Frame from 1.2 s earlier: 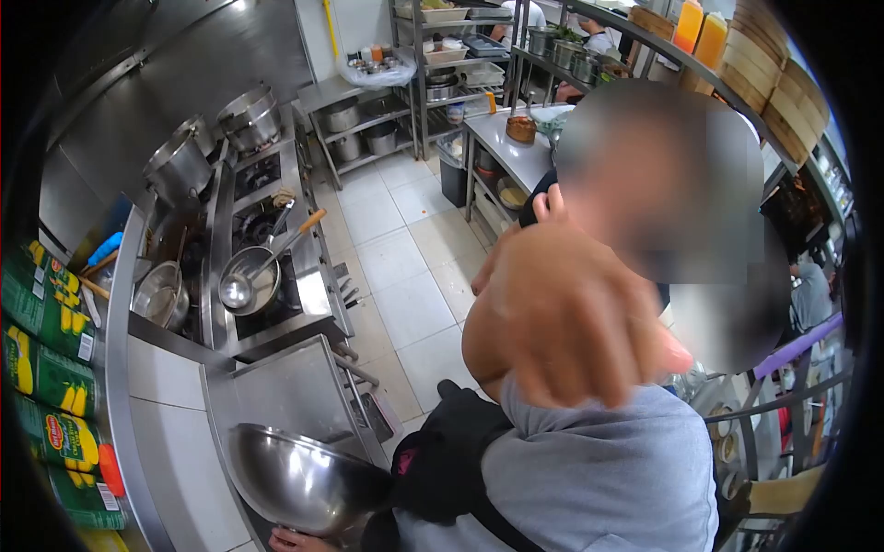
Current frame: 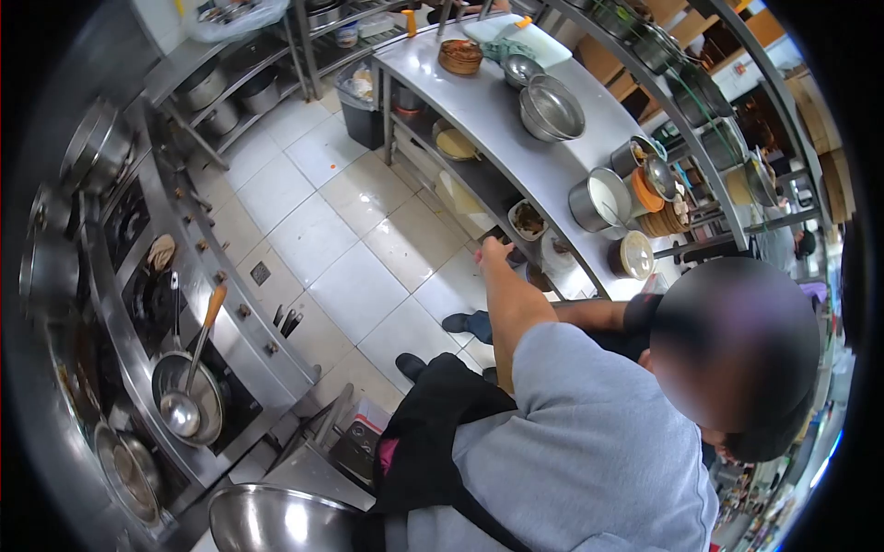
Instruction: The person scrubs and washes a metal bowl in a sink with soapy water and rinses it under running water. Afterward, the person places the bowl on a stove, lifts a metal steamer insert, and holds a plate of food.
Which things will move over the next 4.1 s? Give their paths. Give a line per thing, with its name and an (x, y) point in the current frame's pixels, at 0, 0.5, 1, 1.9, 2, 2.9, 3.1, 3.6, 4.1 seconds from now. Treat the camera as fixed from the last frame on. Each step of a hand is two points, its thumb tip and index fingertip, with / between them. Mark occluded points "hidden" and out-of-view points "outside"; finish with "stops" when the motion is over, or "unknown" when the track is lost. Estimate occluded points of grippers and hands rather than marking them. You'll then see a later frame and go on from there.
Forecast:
domed steel lid with knob: hidden hidden (156, 221) (145, 173) (136, 195) (123, 251) stops
perforated metal steamer insert: (88, 144) (88, 144) (88, 144) (88, 144) (88, 144) (88, 144) (88, 144) (88, 134) (91, 87)

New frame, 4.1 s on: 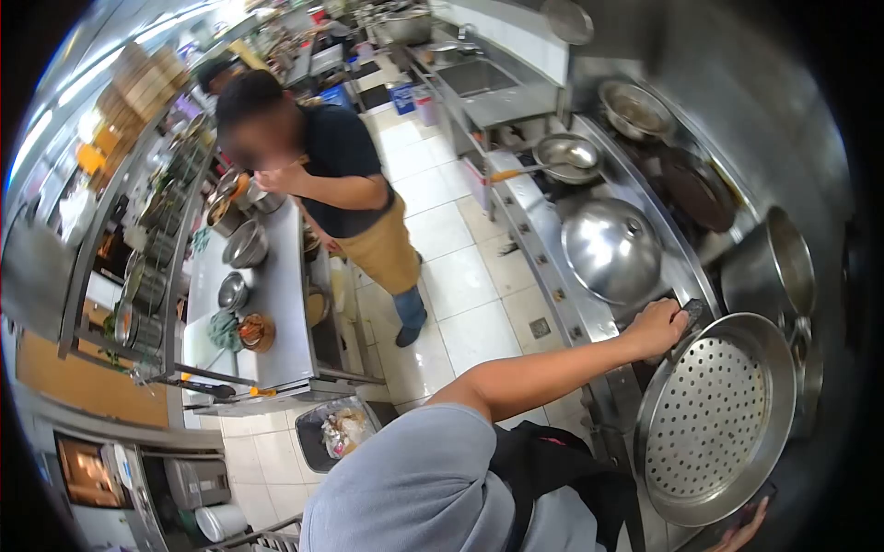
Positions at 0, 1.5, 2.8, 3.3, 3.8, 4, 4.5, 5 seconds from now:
perforated metal steamer insert: (716, 418) (515, 114) (534, 123) (535, 111) stops
white plate of food: (308, 236) (308, 236) (308, 236) (317, 233) (339, 184) (339, 182) (338, 185) (337, 190)
left hand: (684, 310)/(672, 317) (427, 100)/(434, 108) (330, 245)/(338, 247) (320, 250)/(323, 250) (340, 202)/(344, 203) (341, 200)/(345, 201) (340, 203)/(342, 204) (339, 207)/(341, 209)
right hand: (765, 498)/(766, 496) (618, 97)/(621, 102) (555, 100)/(556, 105) stops

